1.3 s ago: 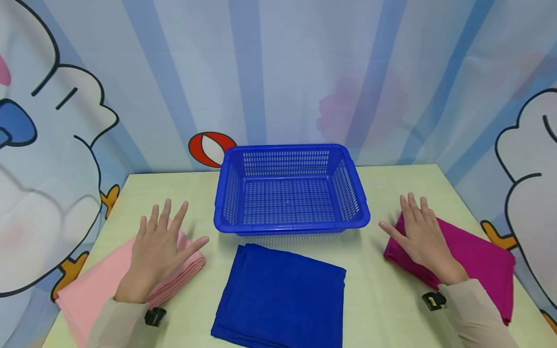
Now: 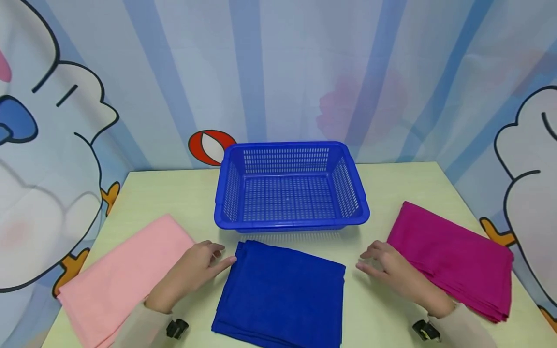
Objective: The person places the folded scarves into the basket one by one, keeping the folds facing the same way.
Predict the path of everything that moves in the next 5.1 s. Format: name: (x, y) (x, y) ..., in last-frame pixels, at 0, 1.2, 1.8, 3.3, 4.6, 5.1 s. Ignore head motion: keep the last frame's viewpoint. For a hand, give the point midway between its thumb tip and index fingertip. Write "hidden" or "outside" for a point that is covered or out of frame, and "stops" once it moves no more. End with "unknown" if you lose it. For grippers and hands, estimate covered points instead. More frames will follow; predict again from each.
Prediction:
left hand: (233, 248) (241, 264) (241, 265) (246, 263) (248, 260) (249, 259)
right hand: (351, 255) (334, 273) (334, 274) (332, 281) stops

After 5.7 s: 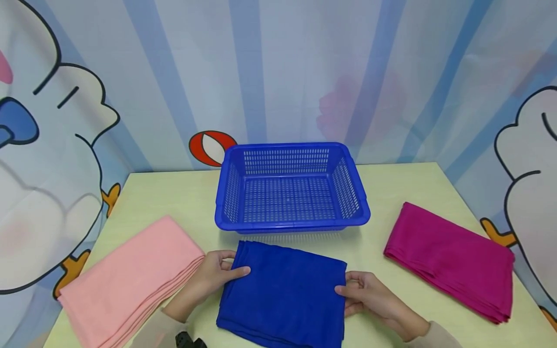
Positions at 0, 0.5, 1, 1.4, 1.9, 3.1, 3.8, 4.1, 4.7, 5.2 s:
folded blue scarf: (285, 296) (285, 294) (286, 292) (286, 291) (287, 291) (288, 277) (290, 263) (292, 254) (294, 240) (294, 231)
left hand: (250, 257) (249, 256) (247, 255) (245, 255) (246, 253) (243, 236) (242, 223) (241, 217) (242, 206) (242, 200)
right hand: (330, 279) (330, 273) (331, 270) (333, 269) (336, 266) (340, 250) (343, 237) (346, 229) (344, 213) (344, 205)

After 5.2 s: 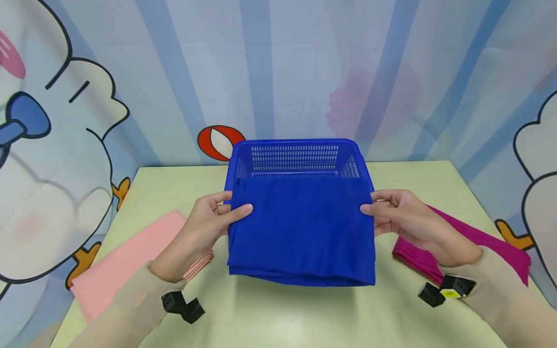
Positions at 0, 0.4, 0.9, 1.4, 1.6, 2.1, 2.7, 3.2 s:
folded blue scarf: (302, 229) (303, 222) (304, 215) (304, 208) (303, 204) (300, 196) (299, 185) (299, 178)
left hand: (249, 197) (250, 191) (252, 185) (252, 179) (252, 176) (251, 170) (248, 161) (249, 156)
right hand: (353, 204) (352, 197) (353, 191) (352, 184) (350, 180) (348, 172) (345, 164) (343, 155)

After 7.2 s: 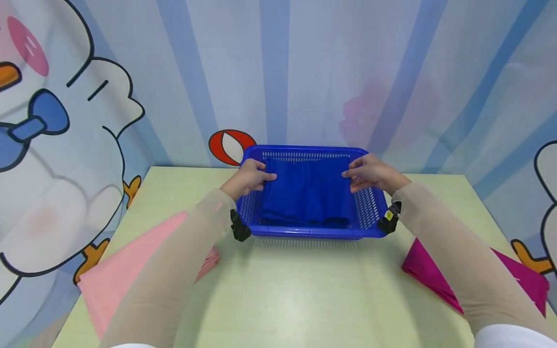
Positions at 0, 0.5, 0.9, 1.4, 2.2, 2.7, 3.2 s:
right hand: (339, 173) (338, 175) (337, 179) (337, 175) (335, 176) (327, 178) (319, 178)

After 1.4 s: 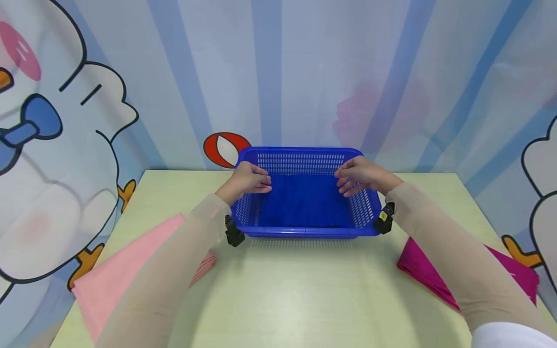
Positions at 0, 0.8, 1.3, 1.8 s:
left hand: (269, 177) (270, 172) (265, 171) (259, 171)
right hand: (331, 175) (329, 177) (321, 178) (313, 178)

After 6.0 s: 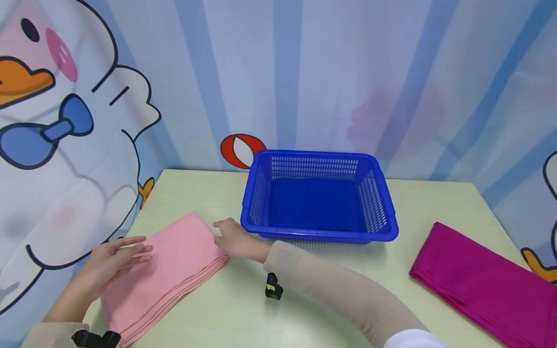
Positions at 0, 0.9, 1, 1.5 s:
left hand: (156, 235) (128, 260) (125, 264) (117, 278)

